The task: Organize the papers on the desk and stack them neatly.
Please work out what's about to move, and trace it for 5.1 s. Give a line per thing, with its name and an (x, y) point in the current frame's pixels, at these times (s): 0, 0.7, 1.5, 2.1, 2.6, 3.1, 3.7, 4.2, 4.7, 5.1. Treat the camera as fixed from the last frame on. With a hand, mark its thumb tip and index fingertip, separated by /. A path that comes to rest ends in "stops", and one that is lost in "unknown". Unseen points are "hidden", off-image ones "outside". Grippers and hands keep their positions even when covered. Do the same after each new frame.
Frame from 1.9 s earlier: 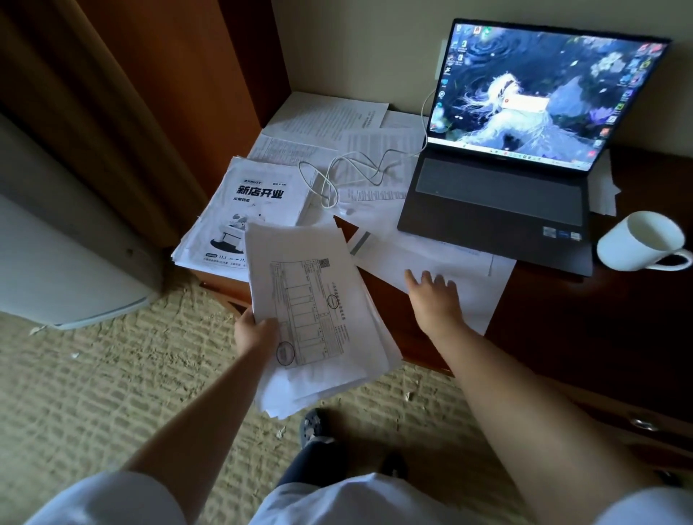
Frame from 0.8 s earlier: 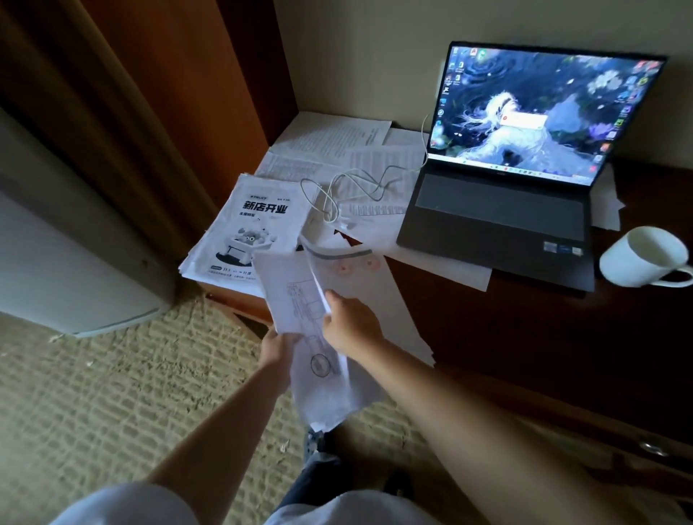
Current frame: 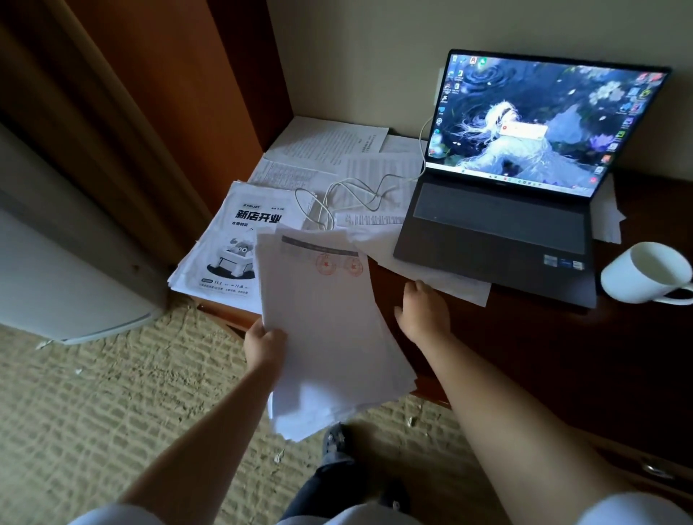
bundle of white documents: (327, 333) (320, 312) (309, 310) (244, 209) (270, 201) (258, 206) (250, 224) (256, 221) (252, 199) (215, 133)
sheet with dark stripe and two red stamps: (327, 328) (318, 307) (309, 304) (248, 203) (269, 197) (257, 203) (246, 229) hidden hidden hidden
printed text sheet with title: (327, 144) (327, 144) (327, 144) (327, 144) (327, 144) (325, 134) (259, 175) (269, 215) (256, 201) (228, 139)
left hand: (283, 337)/(283, 333) (274, 312)/(281, 307) (264, 294)/(267, 297) (206, 213)/(210, 206) (236, 190)/(236, 190) (228, 196)/(229, 197) (220, 190)/(228, 194) (227, 201)/(234, 207) (215, 190)/(221, 177) (192, 137)/(185, 123)
right hand: (398, 302)/(408, 290) (383, 300)/(392, 292) (381, 264)/(379, 267) (311, 178)/(315, 177) (329, 163)/(331, 163) (316, 187)/(316, 171) (298, 181)/(280, 173) (307, 196)/(310, 175) (282, 177)/(302, 168) (251, 116)/(278, 98)

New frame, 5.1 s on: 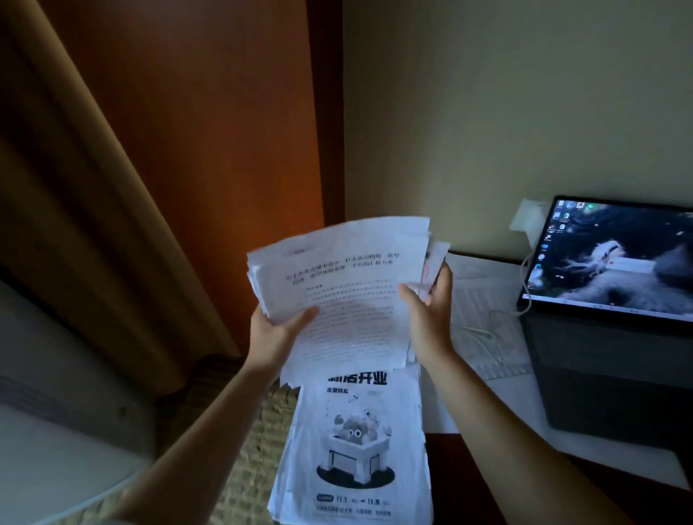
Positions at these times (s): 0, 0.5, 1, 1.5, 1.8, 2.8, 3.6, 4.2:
bundle of white documents: (346, 305) (343, 322) (337, 326) (352, 308) (351, 327) (356, 330) stops
printed text sheet with title: (346, 303) (345, 319) (338, 323) (353, 306) (352, 324) (357, 327) stops
left hand: (318, 313)/(302, 292) (312, 281)/(288, 261) (260, 246)/(271, 249) (311, 273)/(292, 255) (318, 304)/(307, 289) (329, 315)/(316, 296) (331, 336)/(317, 321) (328, 250)/(318, 251)
right hand: (400, 288)/(419, 261) (418, 236)/(419, 245) (365, 275)/(422, 227) (410, 246)/(407, 246) (410, 261)/(413, 261) (394, 298)/(398, 300) (386, 316)/(392, 314) (428, 225)/(420, 266)

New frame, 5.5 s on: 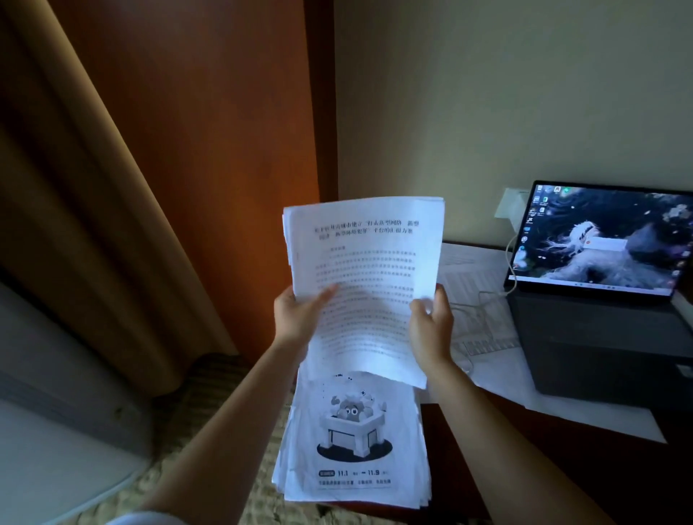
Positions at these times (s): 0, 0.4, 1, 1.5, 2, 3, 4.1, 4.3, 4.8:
bundle of white documents: (363, 289) (354, 399) (359, 398) (346, 406) (300, 427) (317, 397) (373, 448) stops
printed text sheet with title: (363, 289) (354, 396) (359, 395) (346, 401) (300, 423) (317, 392) (373, 444) stops
paper stack with cartoon flyer: (353, 428) (353, 428) (359, 491) (341, 501) outside (330, 489) hidden hidden hidden
table sheet with one red stamp: hidden (370, 299) (370, 299) (370, 299) (370, 299) (381, 274) (330, 311) (318, 306) (323, 397)
faintly printed form sheet: hidden (434, 376) (434, 376) (434, 376) (389, 374) (401, 296) (357, 367) (336, 382) (338, 324)
left hand: (337, 287)/(327, 283) (299, 382)/(313, 367) (310, 381)/(304, 351) (319, 390)/(310, 377) (263, 421)/(272, 392) (279, 398)/(283, 374) (271, 332)/(279, 333) (255, 329)/(261, 323) (279, 362)/(271, 348)
right hand: (414, 304)/(412, 290) (397, 382)/(398, 369) (399, 392)/(415, 372) (394, 391)/(389, 388) (380, 406)/(389, 350) (411, 319)/(407, 311) (375, 379)/(357, 364) (353, 420)/(352, 413) (392, 329)/(381, 349)

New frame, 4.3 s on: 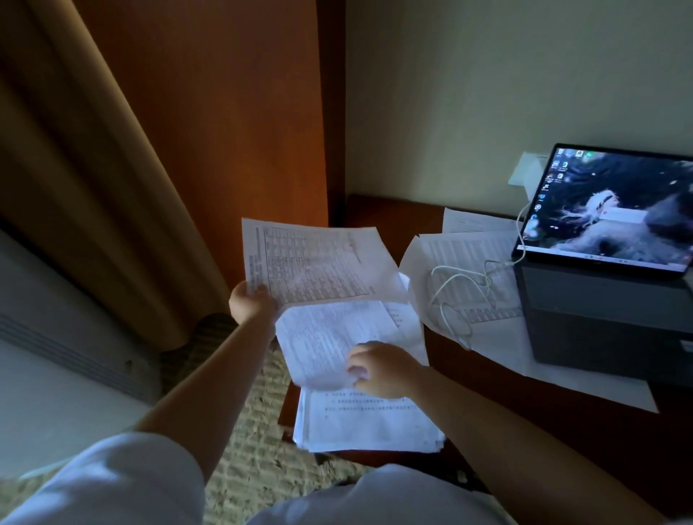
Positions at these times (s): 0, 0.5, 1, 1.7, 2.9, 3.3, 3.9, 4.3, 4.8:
table sheet with one red stamp: (319, 265) (324, 351) (331, 325) (323, 268) (348, 313) (350, 332) (256, 273) (267, 315) (260, 284)
faintly printed form sheet: (336, 341) (340, 285) (308, 402) hidden hidden hidden hidden hidden hidden
blank white sheet: (498, 341) (498, 341) (498, 341) (498, 341) (480, 328) (366, 264) (345, 292) (335, 307) (373, 299)
left hand: (257, 288)/(263, 283) (280, 321)/(273, 308) (288, 292)/(262, 270) (287, 255)/(284, 239) (324, 314)/(317, 306) (321, 315)/(331, 308) (228, 305)/(234, 280) (253, 326)/(268, 310) (227, 324)/(230, 308)
right hand: (351, 378)/(350, 372) (394, 293)/(382, 313) (393, 330)/(386, 323) (384, 279)/(385, 264) (419, 291)/(419, 290) (364, 300)/(346, 300) (349, 353)/(323, 357) (400, 350)/(370, 341) (402, 336)/(394, 328)

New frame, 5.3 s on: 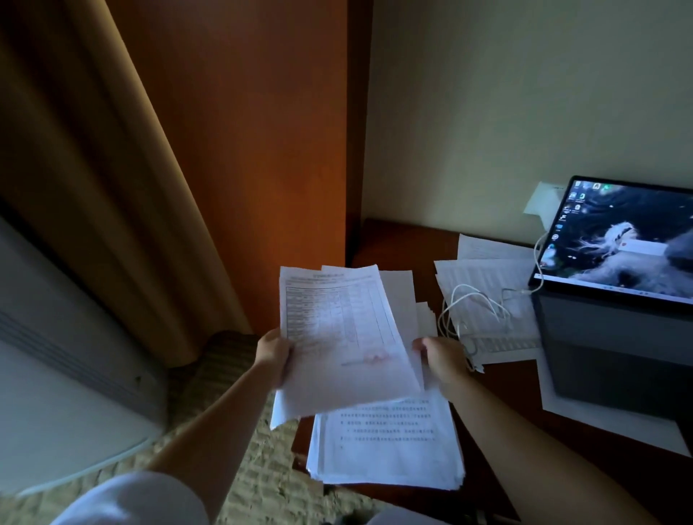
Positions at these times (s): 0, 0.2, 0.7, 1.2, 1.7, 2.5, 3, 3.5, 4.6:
bundle of white documents: (384, 431) (384, 431) (384, 431) (384, 431) (384, 431) (384, 431) (379, 378) stops
table sheet with one red stamp: (341, 341) (348, 347) (366, 299) (374, 286) (378, 287) (384, 388) (377, 374) stops
blank white sheet: (398, 308) (404, 318) (394, 213) hidden hidden hidden hidden hidden hidden
white charging cable: (468, 311) (468, 311) (468, 311) (468, 311) (468, 311) (468, 311) (468, 311) (476, 301) (547, 309)
left hand: (289, 354)/(300, 336) (299, 338)/(310, 329) (319, 288)/(304, 271) (347, 277)/(326, 259) (348, 279)/(341, 274) (334, 355)/(340, 346) (334, 343)/(344, 325) (384, 338)/(401, 319) (477, 312)/(462, 319)
right hand: (418, 346)/(414, 349) (413, 336)/(423, 332) (413, 314)/(414, 297) (431, 271)/(445, 257) (426, 288)/(440, 271) (433, 373)/(442, 369) (418, 369)/(425, 364) (444, 338)/(449, 312) (513, 311)/(511, 325)

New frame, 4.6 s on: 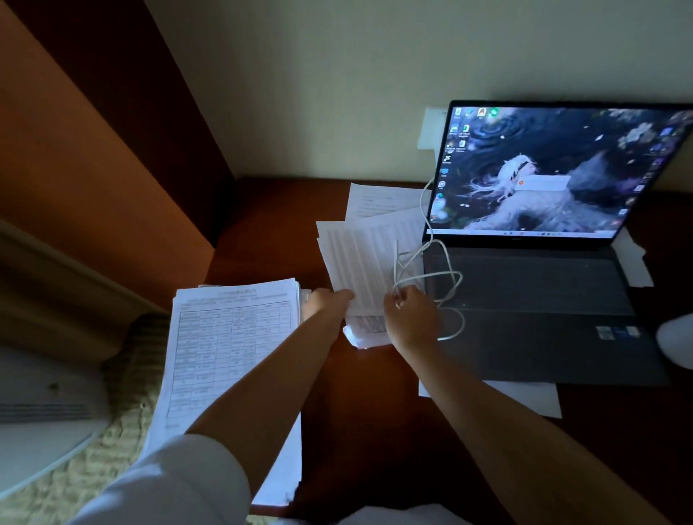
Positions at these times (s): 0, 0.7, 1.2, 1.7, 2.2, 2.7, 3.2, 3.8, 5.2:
white charging cable: (426, 281) (436, 277) (418, 280) (380, 297) (396, 298) stops
bunch of gray-striped spreadsheet pages: (370, 271) (389, 256) (294, 251) (257, 256) (211, 290) (266, 396) (221, 394) (233, 400) (235, 393)
left hand: (354, 293)/(342, 300) (353, 272)/(353, 278) (262, 296)/(263, 301) (223, 297)/(231, 307) (196, 333)/(195, 346) (207, 406)/(206, 408) (214, 422)/(216, 407) (211, 411)/(197, 410) (188, 406)/(178, 403)
right hand: (390, 287)/(393, 301) (422, 303)/(426, 282) (408, 301)/(408, 287) (354, 340)/(361, 314) (335, 307)/(312, 323) (361, 393)/(363, 366) (286, 425)/(272, 447) (318, 406)/(327, 390) (322, 403)/(320, 368)

